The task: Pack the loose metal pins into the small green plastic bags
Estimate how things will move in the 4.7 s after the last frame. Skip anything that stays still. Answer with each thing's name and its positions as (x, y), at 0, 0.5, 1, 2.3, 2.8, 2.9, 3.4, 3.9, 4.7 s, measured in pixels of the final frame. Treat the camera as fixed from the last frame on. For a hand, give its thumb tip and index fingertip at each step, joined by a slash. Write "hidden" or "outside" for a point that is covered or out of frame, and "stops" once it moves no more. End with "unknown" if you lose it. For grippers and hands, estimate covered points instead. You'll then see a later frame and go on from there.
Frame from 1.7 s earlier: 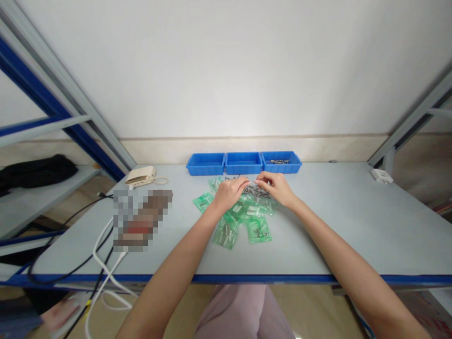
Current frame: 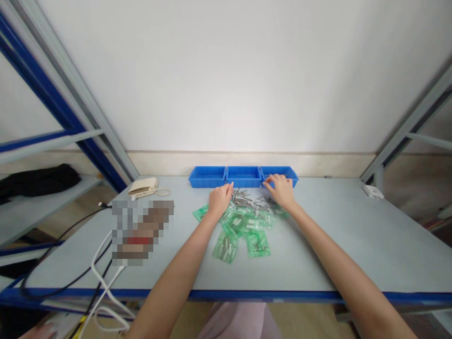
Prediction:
small metal pin: hidden hidden (249, 202) (252, 191) stops
left hand: (233, 184)/(233, 194) (237, 188)/(234, 197) (240, 192)/(238, 196) (250, 200)/(248, 193) (247, 196)/(246, 195) stops
right hand: (264, 182)/(266, 182) (252, 203)/(251, 202) (252, 204)/(252, 202) (255, 189)/(256, 197) (253, 194)/(253, 197) (253, 192)/(254, 199) (252, 195)/(252, 196) (252, 194)/(253, 197) (253, 193)/(257, 202)

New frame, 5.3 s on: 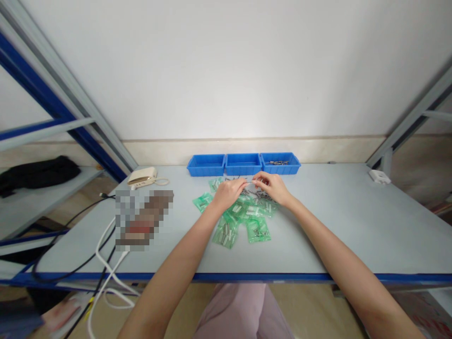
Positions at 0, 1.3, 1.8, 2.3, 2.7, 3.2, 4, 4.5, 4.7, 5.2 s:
small metal pin: (250, 181) (250, 182) (251, 182) (251, 182) (252, 180) (268, 162) hidden hidden hidden hidden
right hand: (252, 181)/(253, 184) (253, 181)/(255, 190) (253, 181)/(255, 187) (253, 181)/(255, 187) (254, 179)/(259, 189) (266, 165)/(272, 168) (254, 180)/(255, 178) (253, 181)/(254, 182) stops

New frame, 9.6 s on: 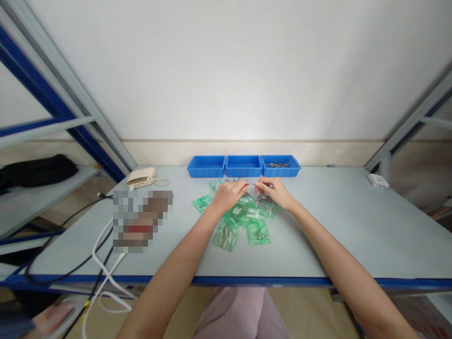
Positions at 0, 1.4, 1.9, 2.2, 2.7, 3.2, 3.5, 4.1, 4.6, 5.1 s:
small metal pin: (253, 185) (251, 184) (252, 184) (253, 184) (252, 185) (256, 178) (278, 162) hidden hidden hidden
left hand: (248, 187)/(245, 187) (247, 186)/(244, 188) (248, 187)/(245, 188) (249, 187)/(246, 186) (248, 187)/(246, 187) (243, 181)/(240, 182) (235, 176)/(233, 183) (238, 179)/(235, 186) (247, 188)/(248, 185) (244, 182)/(244, 186)
right hand: (255, 184)/(257, 194) (254, 184)/(255, 188) (254, 186)/(254, 188) (255, 183)/(258, 192) (255, 184)/(256, 192) (259, 178)/(260, 187) (280, 161)/(282, 165) (250, 194)/(252, 195) (255, 182)/(256, 184) (252, 181)/(251, 181)

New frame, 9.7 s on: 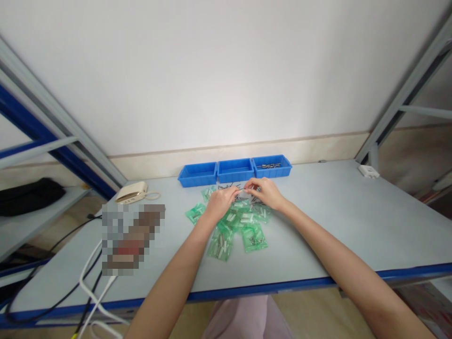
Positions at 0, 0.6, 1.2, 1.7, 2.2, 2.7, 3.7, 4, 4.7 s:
left hand: (238, 192)/(237, 197) (239, 191)/(237, 195) (240, 191)/(236, 198) (227, 183)/(226, 191) (229, 183)/(228, 192) (232, 185)/(229, 193) (215, 180)/(215, 184) (149, 202)/(149, 196) (118, 221)/(128, 216)
right hand: (244, 191)/(245, 191) (244, 191)/(246, 192) (244, 189)/(248, 197) (268, 161)/(271, 158) (244, 191)/(242, 190) (249, 192)/(244, 192) (239, 182)/(245, 193) (240, 183)/(246, 195) (240, 185)/(247, 196)

